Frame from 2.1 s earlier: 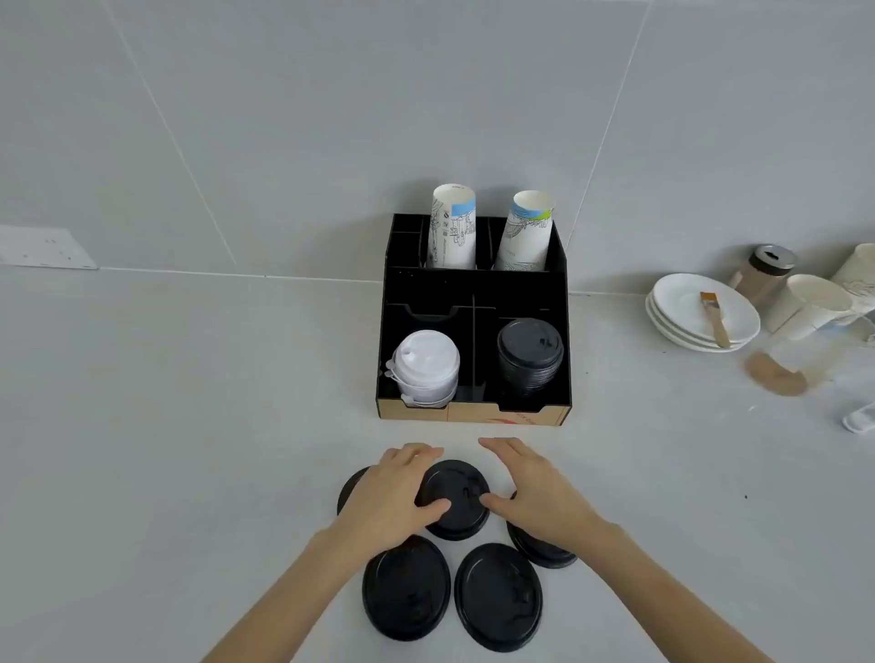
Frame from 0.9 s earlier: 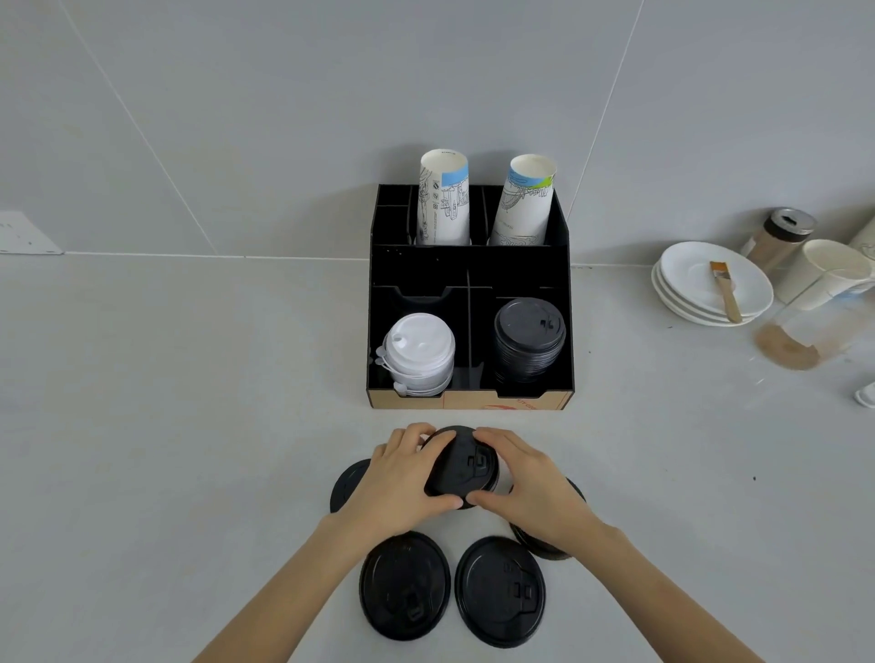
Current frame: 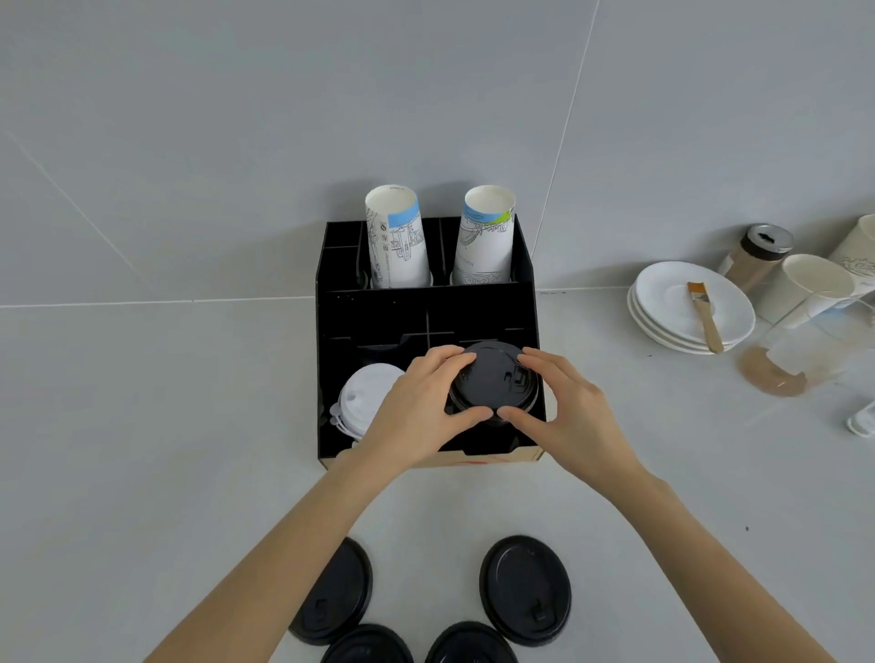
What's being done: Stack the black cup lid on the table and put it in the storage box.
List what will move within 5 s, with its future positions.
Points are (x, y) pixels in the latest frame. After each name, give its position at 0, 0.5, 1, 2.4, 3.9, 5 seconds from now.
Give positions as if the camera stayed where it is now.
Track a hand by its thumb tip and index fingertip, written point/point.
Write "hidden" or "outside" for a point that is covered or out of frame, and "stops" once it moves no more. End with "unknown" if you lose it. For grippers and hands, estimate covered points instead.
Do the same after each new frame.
black cup lid: (525, 589) (525, 589) (525, 589) (525, 588) (504, 418) (498, 370)
left hand: (493, 404)/(476, 344) (491, 393)/(478, 345) (491, 391)/(481, 344) (509, 610)/(517, 529) (492, 440)/(478, 378) (491, 389)/(471, 346)
right hand: (501, 402)/(515, 346) (503, 393)/(516, 340) (502, 394)/(521, 346) (531, 631)/(549, 546) (512, 449)/(526, 388) (513, 391)/(516, 346)

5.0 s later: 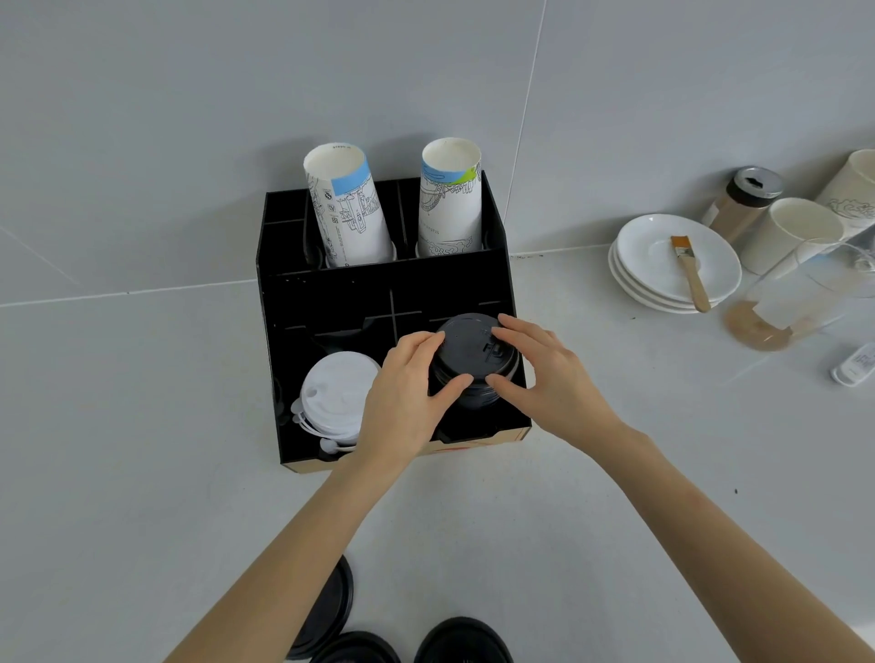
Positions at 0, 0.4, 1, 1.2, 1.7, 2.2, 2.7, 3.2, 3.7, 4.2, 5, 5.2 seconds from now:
black cup lid: (463, 643) (463, 643) (463, 643) (463, 643) (463, 643) (471, 635) (467, 610) (461, 516) (473, 406) (475, 340) stops
left hand: (467, 372)/(442, 326) (465, 371)/(445, 330) (453, 463)/(441, 407) (447, 526)/(439, 466) outside/(448, 580) outside/(453, 629) outside/(445, 598) (452, 602)/(437, 495) (458, 447)/(444, 367) (459, 364)/(449, 303) (466, 365)/(455, 311) (463, 369)/(451, 311)
right hand: (491, 372)/(492, 322) (492, 375)/(493, 325) (488, 439)/(487, 379) (483, 509)/(482, 441) (483, 657)/(481, 567) outside/(463, 640) outside/(471, 606) (464, 603)/(471, 510) (479, 455)/(489, 378) (479, 366)/(494, 308) (477, 368)/(499, 318) (478, 375)/(501, 318)

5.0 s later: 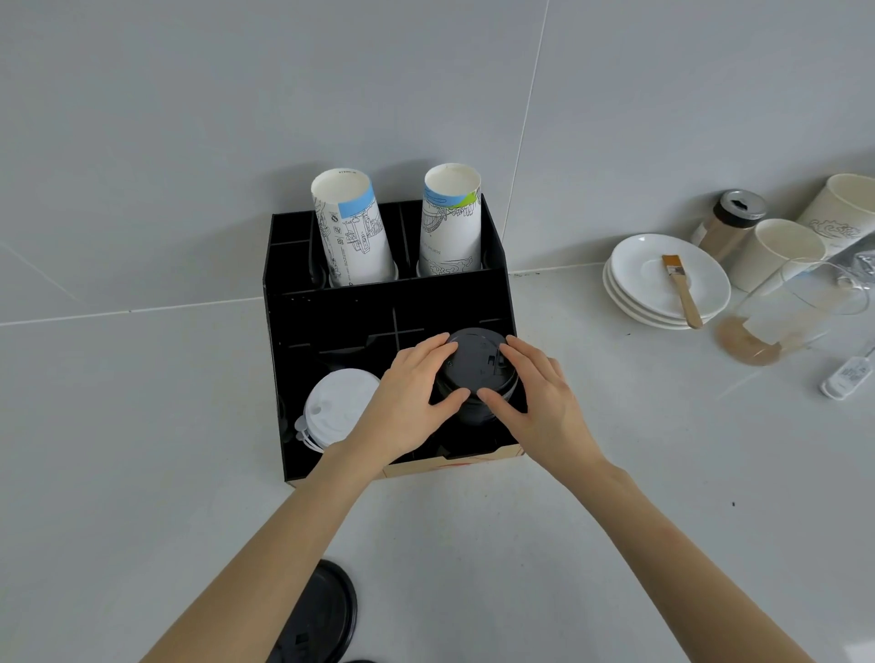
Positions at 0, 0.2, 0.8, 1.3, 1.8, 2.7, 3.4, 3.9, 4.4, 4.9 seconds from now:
black cup lid: (317, 615) (317, 615) (317, 615) (317, 615) (298, 618) (326, 571) (388, 507) (457, 398) (479, 353) (479, 357)
left hand: (469, 381)/(457, 329) (465, 385)/(453, 329) (353, 487)/(348, 432) (284, 606)/(284, 541) outside/(288, 558) (319, 607)/(291, 523) (392, 554)/(365, 464) (463, 436)/(426, 358) (484, 384)/(451, 325) (483, 384)/(447, 326)
right hand: (479, 384)/(499, 335) (480, 391)/(502, 335) (375, 511)/(378, 438) (309, 638)/(307, 557) (293, 650)/(297, 552) (332, 598)/(330, 514) (416, 537)/(403, 462) (485, 430)/(482, 368) (504, 376)/(503, 327) (501, 379)/(502, 330)

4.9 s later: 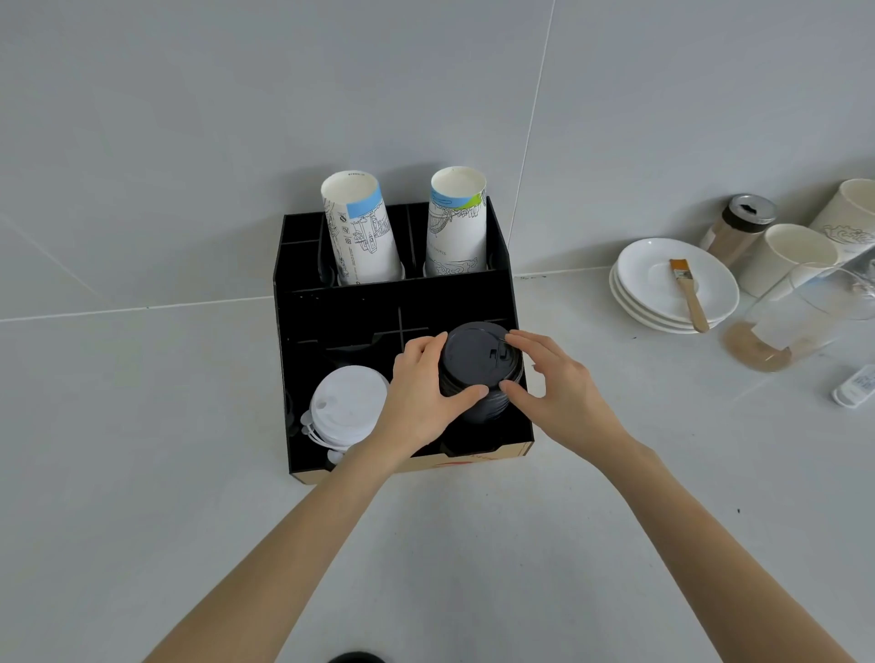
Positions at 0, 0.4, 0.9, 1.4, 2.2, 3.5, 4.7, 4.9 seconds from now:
black cup lid: (357, 658) (357, 658) (357, 658) (357, 658) outside (390, 591) (482, 346) (479, 354)
left hand: (484, 382)/(450, 325) (482, 384)/(444, 324) (437, 423)/(408, 364) (344, 600)/(324, 526) outside outside/(354, 568) (480, 375)/(455, 317) (480, 379)/(457, 325)
right hand: (502, 377)/(504, 329) (502, 381)/(506, 333) (481, 427)/(482, 364) (399, 622)/(388, 544) outside (396, 658)/(395, 571) (505, 372)/(506, 317) (502, 378)/(504, 326)

